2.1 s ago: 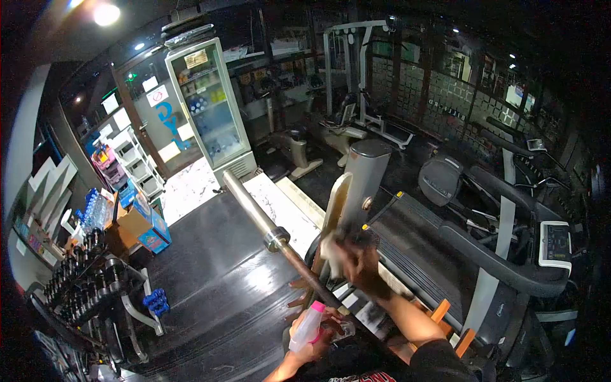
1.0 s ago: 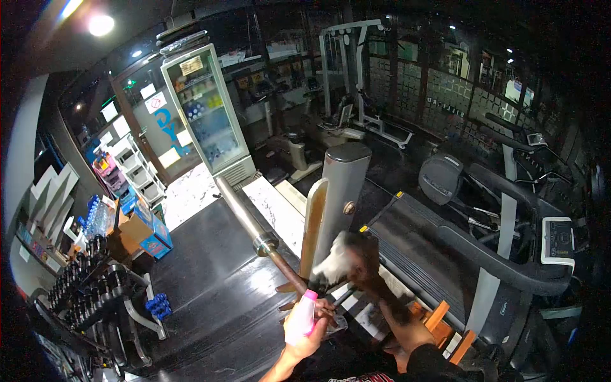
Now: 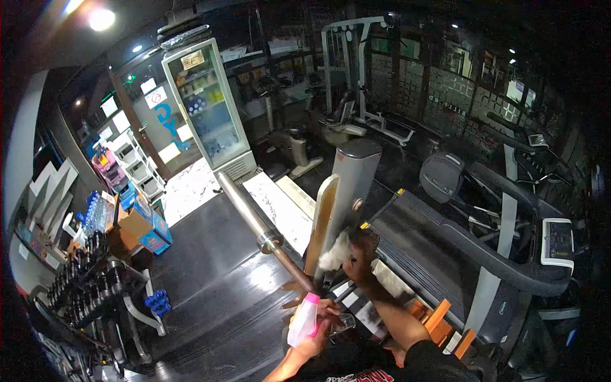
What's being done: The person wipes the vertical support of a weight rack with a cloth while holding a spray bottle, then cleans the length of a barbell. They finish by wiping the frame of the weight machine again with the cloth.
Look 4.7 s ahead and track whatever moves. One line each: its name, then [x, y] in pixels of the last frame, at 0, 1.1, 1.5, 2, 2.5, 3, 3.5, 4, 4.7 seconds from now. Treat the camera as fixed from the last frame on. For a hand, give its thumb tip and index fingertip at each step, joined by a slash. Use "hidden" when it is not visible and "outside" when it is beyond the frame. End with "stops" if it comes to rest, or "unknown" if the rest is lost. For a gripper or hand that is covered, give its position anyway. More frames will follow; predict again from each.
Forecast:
white cleaning cloth: [335, 252] [342, 215] [338, 274] [369, 208] [351, 280] [308, 298] [285, 277] [330, 302] [364, 332]
clear spray bottle with pink cap: [304, 320] [318, 323] [319, 322] [274, 340] [265, 334] [216, 313] [212, 298] [220, 293] [229, 292]
left hand: [331, 317]/[332, 311] [341, 315]/[336, 301] [342, 318]/[335, 305] [297, 332]/[293, 325] [287, 338]/[301, 335] [230, 317]/[239, 305] [229, 305]/[235, 298] [231, 304]/[237, 298] [241, 302]/[247, 302]
right hand: [348, 248]/[350, 237] [353, 226]/[353, 205] [342, 276]/[341, 266] [370, 205]/[378, 187] [357, 276]/[358, 264] [314, 304]/[314, 280] [300, 293]/[292, 268] [331, 322]/[342, 300] [360, 343]/[378, 331]

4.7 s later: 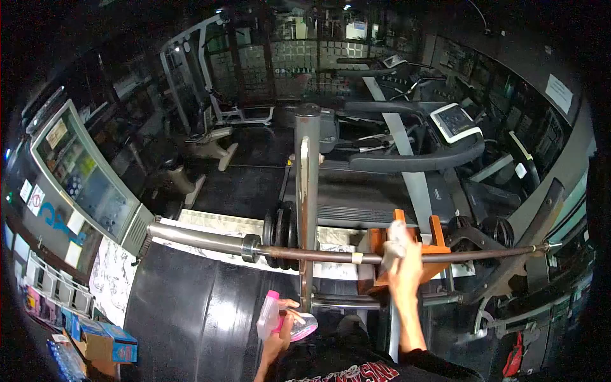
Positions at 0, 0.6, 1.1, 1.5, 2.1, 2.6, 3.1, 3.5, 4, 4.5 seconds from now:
white cleaning cloth: [394, 243] [389, 267] [322, 287] [363, 265] [428, 271] [384, 289] [373, 301] [403, 323] [438, 288] [396, 269]
clear spray bottle with pink cap: [269, 315] [274, 321] [272, 327] [274, 326] [274, 324] [296, 327] [314, 339] [345, 370] [352, 363] [354, 319]
left hand: [289, 312]/[291, 309] [293, 319]/[294, 317] [298, 323]/[297, 317] [297, 322]/[294, 315] [296, 320]/[294, 312] [316, 327]/[316, 316] [333, 338]/[336, 336] [364, 366]/[366, 359] [370, 360]/[370, 352] [373, 317]/[373, 307]
right hand: [398, 253]/[404, 232] [394, 273]/[399, 253] [329, 290]/[329, 273] [361, 280]/[364, 262] [422, 279]/[438, 265] [390, 295]/[399, 280] [378, 297]/[384, 282] [416, 319]/[408, 309] [444, 286]/[450, 268] [402, 274]/[401, 257]

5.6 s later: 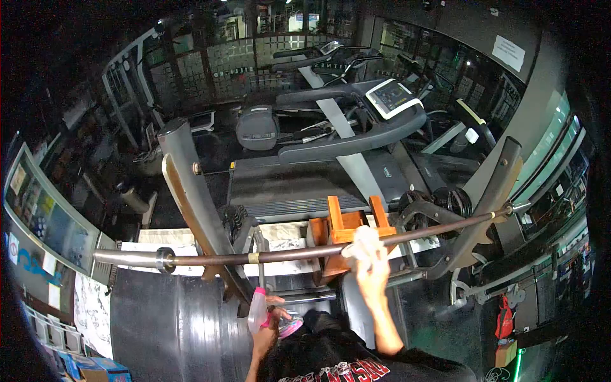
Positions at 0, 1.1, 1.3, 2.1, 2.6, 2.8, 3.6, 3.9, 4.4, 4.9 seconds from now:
white cleaning cloth: [364, 248] [390, 253] [358, 259] [338, 276] [345, 267] [373, 261] [416, 249] [362, 268] [381, 240] [391, 241]
clear spray bottle with pink cap: [258, 310] [260, 314] [267, 312] [270, 310] [270, 312] [270, 314] [281, 307] [281, 303] [287, 300] [304, 297]
left hand: [278, 306]/[277, 298] [285, 312]/[281, 302] [291, 310]/[286, 298] [293, 311]/[292, 307] [292, 315]/[289, 307] [294, 314]/[293, 305] [301, 309]/[302, 297] [301, 305]/[303, 295] [307, 304]/[310, 293] [329, 296]/[325, 286]
right hand: [366, 255]/[365, 239] [391, 261]/[399, 248] [361, 266]/[362, 258] [347, 278]/[349, 266] [352, 271]/[356, 261] [382, 265]/[385, 252] [424, 249]/[427, 241] [375, 266]/[377, 257] [391, 232]/[388, 223] [398, 240]/[397, 232]

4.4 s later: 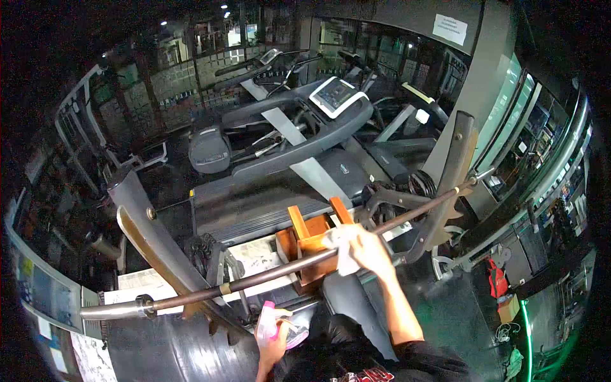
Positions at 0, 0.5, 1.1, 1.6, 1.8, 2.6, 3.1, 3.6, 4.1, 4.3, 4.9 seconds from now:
white cleaning cloth: [344, 245] [354, 245] [355, 245] [378, 234] [375, 242] [425, 205] [417, 216] [390, 238] [385, 244] [420, 219] [409, 247]
clear spray bottle with pink cap: [266, 324] [281, 318] [306, 294] [318, 283] [322, 284] [363, 274] [339, 299] [331, 310] [338, 302] [332, 306] [341, 299]
left hand: [286, 323]/[286, 312] [305, 312]/[298, 303] [324, 299]/[323, 299] [333, 287]/[335, 286] [333, 286]/[333, 280] [375, 267]/[370, 260] [358, 299]/[352, 293] [348, 311]/[344, 305] [352, 309]/[348, 300] [346, 312]/[342, 305] [356, 295]/[354, 297]
right hand: [352, 235]/[348, 227] [360, 242]/[358, 234] [363, 247]/[356, 243] [387, 235]/[383, 231] [387, 240]/[384, 237] [426, 204]/[424, 199] [428, 214]/[425, 207] [398, 242]/[397, 235] [390, 248]/[389, 241] [423, 221]/[425, 212] [420, 237]/[414, 231]

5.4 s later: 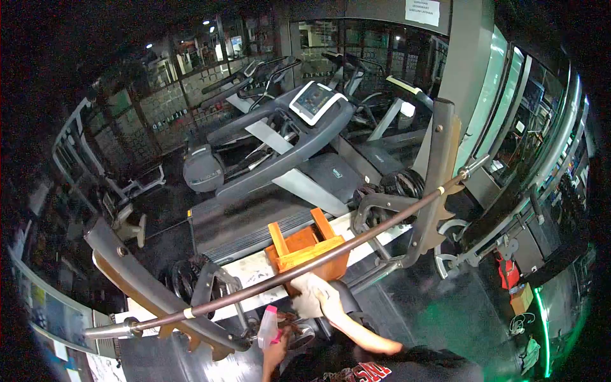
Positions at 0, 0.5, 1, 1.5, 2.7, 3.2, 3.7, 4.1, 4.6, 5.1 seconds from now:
white cleaning cloth: [308, 295] [343, 264] [393, 243] [358, 271] [335, 262] [364, 243] [392, 223] [372, 270] [379, 240] [411, 216]
clear spray bottle with pink cap: [268, 328] [260, 333] [268, 341] [277, 341] [306, 331] [357, 306] [373, 312] [378, 311] [396, 306] [395, 289]
left hand: [285, 326]/[286, 332] [280, 337]/[277, 331] [290, 341]/[288, 334] [294, 342]/[296, 337] [324, 326]/[312, 308] [371, 304]/[360, 283] [384, 306]/[374, 287] [388, 302]/[378, 289] [404, 295]/[390, 285] [404, 280]/[391, 268]
right hand: [318, 284]/[316, 275] [359, 256]/[343, 254] [397, 238]/[391, 235] [368, 261]/[359, 251] [345, 261]/[339, 250] [372, 251]/[368, 246] [397, 232]/[395, 227] [381, 263]/[373, 253] [385, 245]/[376, 236] [418, 216]/[413, 208]

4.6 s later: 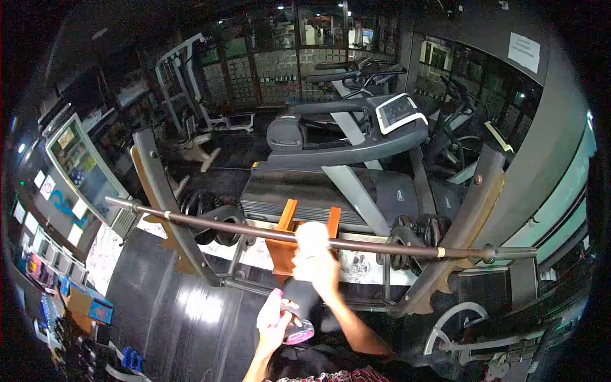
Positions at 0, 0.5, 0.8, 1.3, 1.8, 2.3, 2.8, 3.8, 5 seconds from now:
white cleaning cloth: [311, 248] [369, 251] [310, 252] [346, 245] [359, 249] [391, 256] [329, 266] [388, 246] [384, 293]
clear spray bottle with pink cap: [270, 310] [281, 296] [261, 308] [273, 295] [269, 312] [294, 343] [288, 354] [278, 315] [297, 342]
left hand: [290, 311]/[281, 289] [300, 299]/[294, 276] [282, 308]/[272, 288] [292, 296]/[283, 276] [288, 308]/[274, 290] [313, 340]/[305, 326] [308, 349]/[295, 335] [297, 311]/[284, 294] [316, 340]/[303, 321]
right hand: [313, 256]/[312, 243] [376, 257]/[379, 245] [314, 257]/[314, 248] [340, 256]/[340, 246] [366, 258]/[370, 244] [392, 264]/[396, 249] [340, 263]/[340, 250] [395, 249]/[395, 236] [395, 285]/[383, 284]

